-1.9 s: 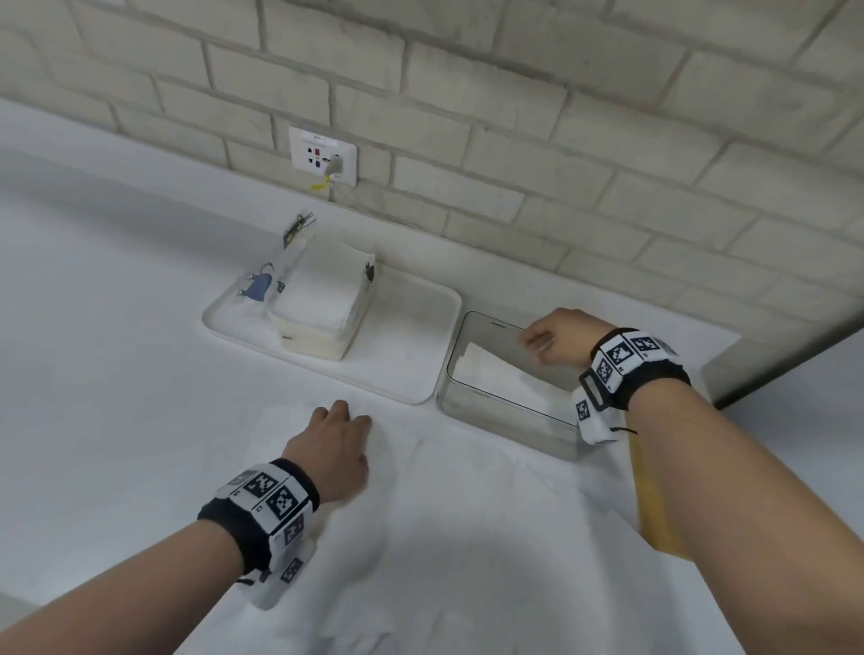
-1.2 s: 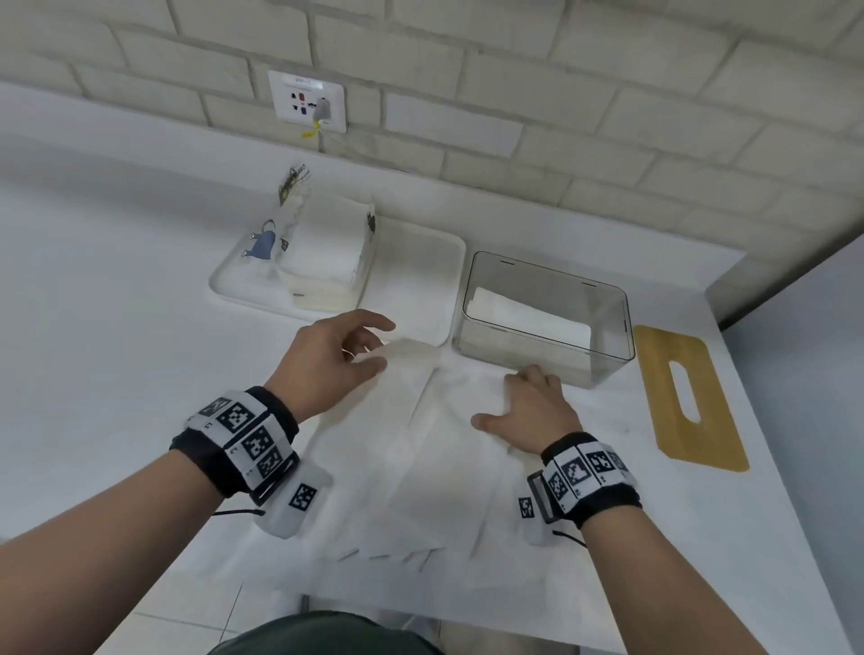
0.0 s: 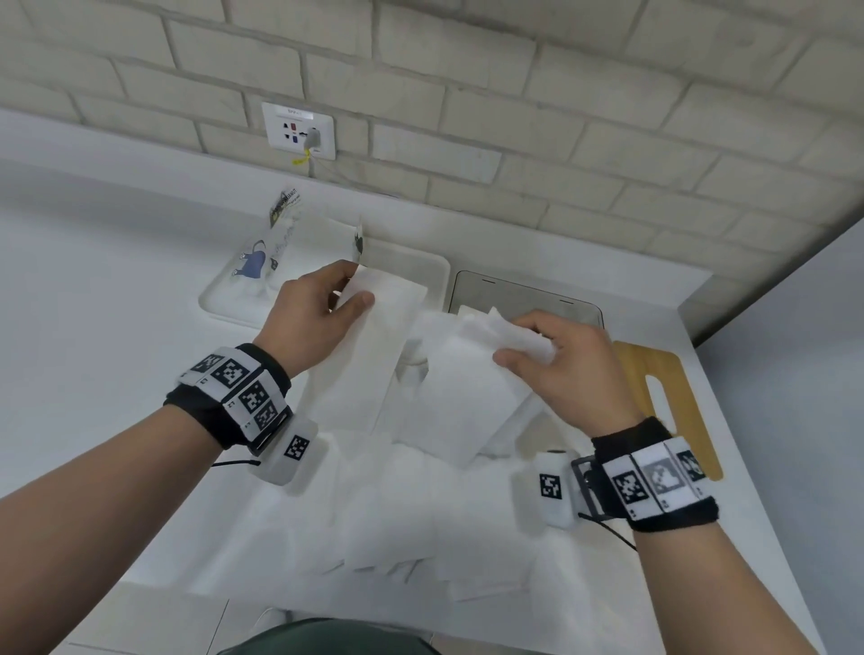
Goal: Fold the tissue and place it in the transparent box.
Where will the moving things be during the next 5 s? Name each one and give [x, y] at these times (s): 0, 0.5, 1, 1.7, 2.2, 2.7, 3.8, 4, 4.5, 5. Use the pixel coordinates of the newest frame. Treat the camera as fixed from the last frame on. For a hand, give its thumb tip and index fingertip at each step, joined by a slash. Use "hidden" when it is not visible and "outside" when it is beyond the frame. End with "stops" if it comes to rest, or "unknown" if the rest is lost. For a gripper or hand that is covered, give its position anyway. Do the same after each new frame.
folded white tissue stack: [425, 371] [428, 379] [430, 358] [433, 400] [449, 389] [436, 384] [440, 384] [455, 392] [435, 374] [454, 337]
left hand: [368, 291]/[367, 283] [401, 317]/[396, 260] [421, 343]/[420, 291] [416, 316]/[410, 293] [438, 316]/[429, 309] [400, 304]/[416, 305] [386, 316]/[406, 322] [410, 322]/[431, 325] [429, 339]/[416, 307] [442, 334]/[437, 306]
right hand: [498, 353]/[502, 338] [469, 337]/[477, 309] [478, 332]/[484, 316] [480, 394]/[490, 375] [479, 340]/[488, 328] [506, 381]/[519, 374] [507, 370]/[524, 352] [484, 391]/[493, 366] [462, 336]/[496, 293] [446, 358]/[449, 331]

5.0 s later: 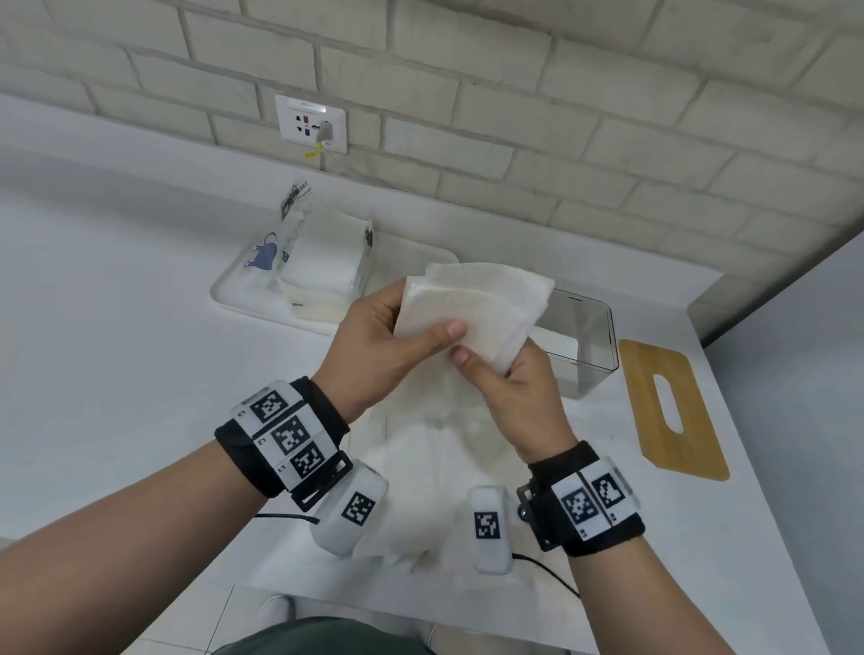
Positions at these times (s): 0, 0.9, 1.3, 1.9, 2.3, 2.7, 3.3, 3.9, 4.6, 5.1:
folded white tissue stack: [466, 331] [298, 306] [317, 320] [395, 363] [373, 375] [286, 299] [295, 307] [355, 323] [448, 368] [479, 381]
left hand: [454, 327]/[449, 299] [292, 279]/[287, 288] [315, 291]/[305, 301] [369, 317]/[374, 331] [373, 338]/[381, 339] [274, 277]/[267, 270] [283, 284]/[280, 277] [353, 298]/[348, 296] [451, 348]/[447, 334] [481, 391]/[474, 364]
right hand: [457, 351]/[460, 325] [415, 548]/[399, 495] [427, 490]/[412, 486] [458, 315]/[445, 297] [408, 304]/[404, 290] [369, 499]/[347, 451] [392, 472]/[395, 479] [490, 370]/[498, 367] [503, 313]/[511, 315] [484, 403]/[500, 360]

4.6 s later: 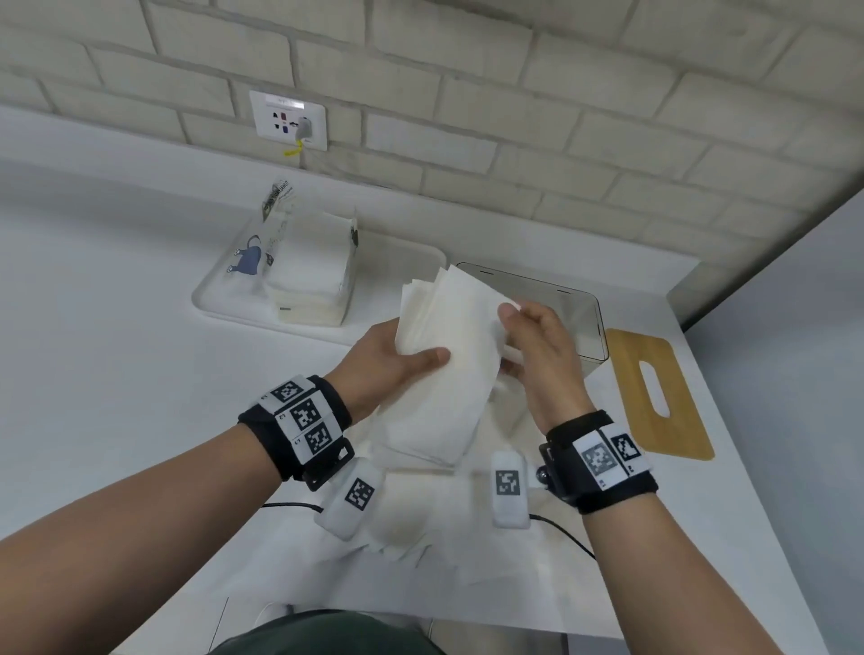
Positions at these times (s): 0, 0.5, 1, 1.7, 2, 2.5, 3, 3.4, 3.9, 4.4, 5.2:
folded white tissue stack: [445, 367] [477, 379] [491, 372] [484, 374] [475, 377] [493, 375] [493, 376] [493, 372] [497, 375] [493, 358] [470, 417]
left hand: [448, 348]/[443, 334] [480, 389]/[471, 362] [503, 386]/[493, 356] [496, 390]/[491, 372] [496, 381]/[493, 364] [505, 389]/[492, 356] [505, 390]/[496, 362] [511, 386]/[498, 354] [500, 374]/[497, 369] [494, 359]/[490, 345] [448, 396]/[448, 386]
right hand: [499, 311]/[505, 312] [483, 401]/[497, 358] [495, 389]/[516, 352] [492, 390]/[505, 372] [502, 378]/[511, 324] [504, 390]/[515, 364] [495, 397]/[520, 364] [497, 406]/[516, 367] [505, 386]/[559, 312] [500, 393]/[550, 327] [509, 426]/[502, 399]

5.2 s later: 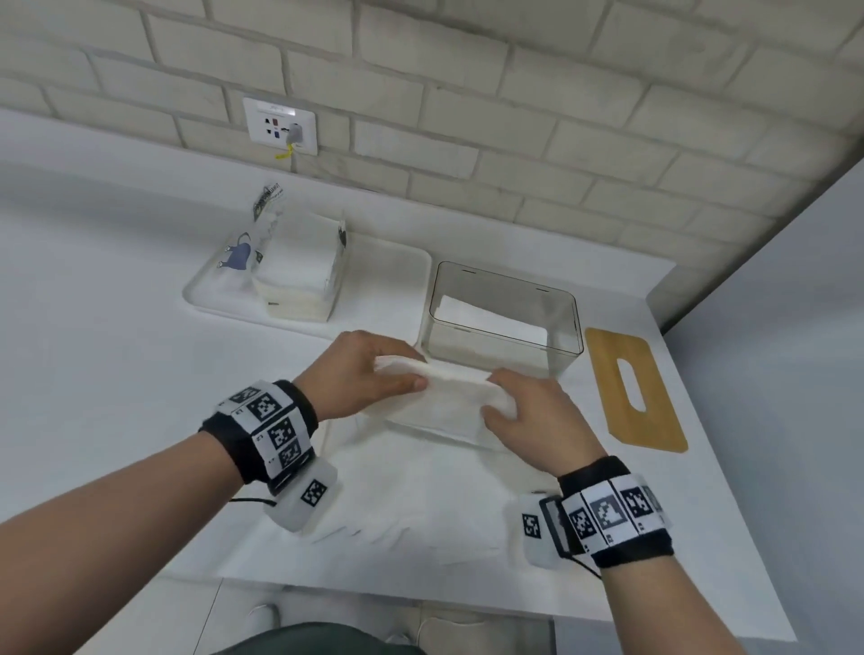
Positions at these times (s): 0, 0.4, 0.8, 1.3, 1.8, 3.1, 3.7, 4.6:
folded white tissue stack: [445, 402] [445, 413] [447, 417] [459, 352] [458, 333] [447, 357] [447, 346] [444, 342]
left hand: [424, 382]/[425, 372] [405, 400]/[415, 390] [403, 418]/[415, 392] [465, 348]/[461, 337] [473, 339]/[461, 321] [461, 332]/[451, 316] [453, 319]/[446, 297] [449, 305]/[443, 292]
right hand: [483, 411]/[478, 387] [489, 421]/[484, 408] [491, 437]/[484, 416] [502, 319]/[545, 276] [527, 291]/[519, 281] [510, 287]/[524, 244] [506, 303]/[500, 302] [497, 293]/[509, 279]

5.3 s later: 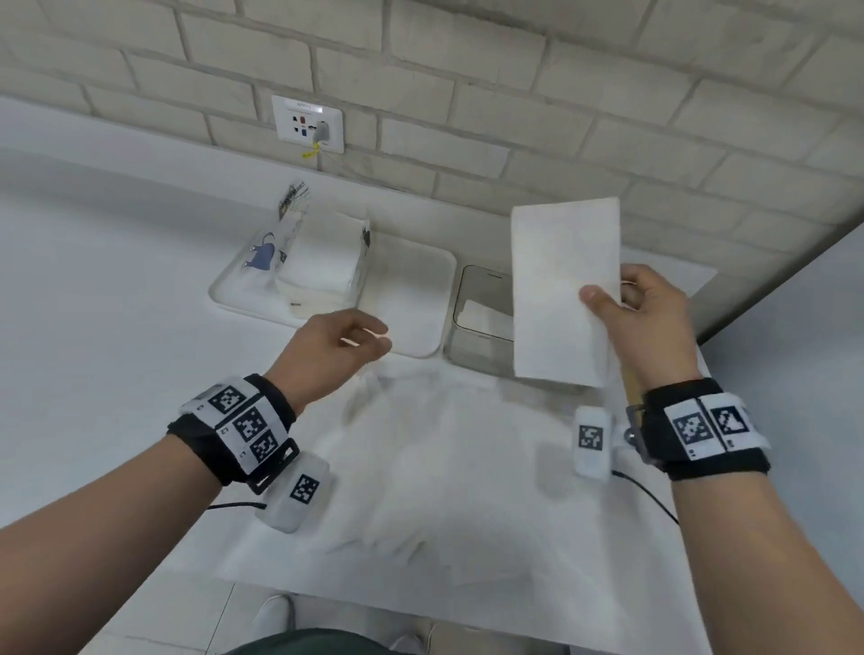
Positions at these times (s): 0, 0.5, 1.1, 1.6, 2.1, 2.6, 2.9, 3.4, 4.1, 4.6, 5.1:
folded white tissue stack: [564, 290] [520, 313] [489, 326] stops
bunch of white tissues: [371, 439] [371, 439] [304, 397] [300, 349] [169, 342] [170, 335] [276, 365] [298, 344] [248, 356] [144, 339] [91, 343]
left hand: [387, 338]/[387, 331] [321, 402]/[326, 367] [306, 353]/[316, 352] [325, 326]/[325, 296] [210, 296]/[212, 292] [203, 293]/[213, 280] [265, 298]/[288, 307] [274, 305]/[288, 317] [267, 331]/[273, 318] [170, 312]/[177, 302] [130, 319]/[137, 311]
right hand: [589, 286]/[597, 274] [532, 311]/[531, 302] [523, 294]/[508, 284] [351, 343]/[346, 330] [333, 434]/[379, 409] [366, 394]/[368, 382] [353, 356]/[359, 325] [385, 315]/[391, 329] [356, 336]/[355, 349] [398, 390]/[393, 382] [329, 403]/[324, 377]

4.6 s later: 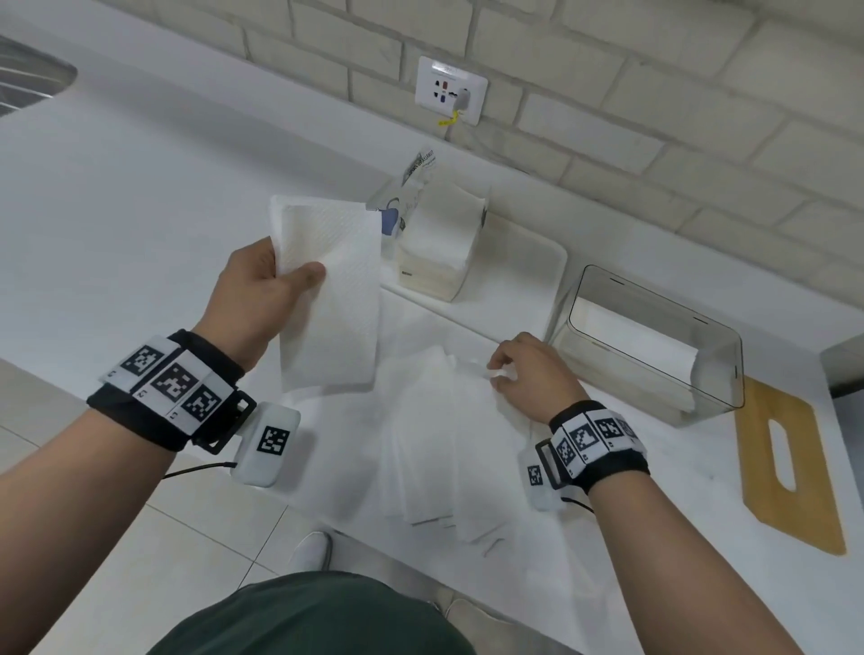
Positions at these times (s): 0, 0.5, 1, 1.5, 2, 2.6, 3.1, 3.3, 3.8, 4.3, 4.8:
bunch of white tissues: [331, 294] [297, 294] [303, 304] [450, 361] [501, 344] [501, 295] [515, 302] [496, 320] [548, 342] [632, 347] [616, 387]
left hand: [316, 264]/[321, 255] [282, 264]/[287, 257] [291, 276]/[296, 269] [417, 299]/[426, 310] [481, 329]/[483, 315] [469, 276]/[473, 260] [473, 283]/[478, 269] [476, 301]/[480, 290] [522, 318]/[533, 312] [604, 356]/[617, 335] [631, 394]/[629, 356]
right hand: [496, 380]/[491, 370] [427, 378]/[424, 350] [467, 367]/[460, 346] [526, 318]/[541, 293] [561, 288]/[577, 273] [535, 347]/[547, 322] [635, 316]/[632, 320] [739, 284]/[746, 283] [608, 364]/[619, 352] [649, 361]/[674, 332] [616, 409]/[652, 370]

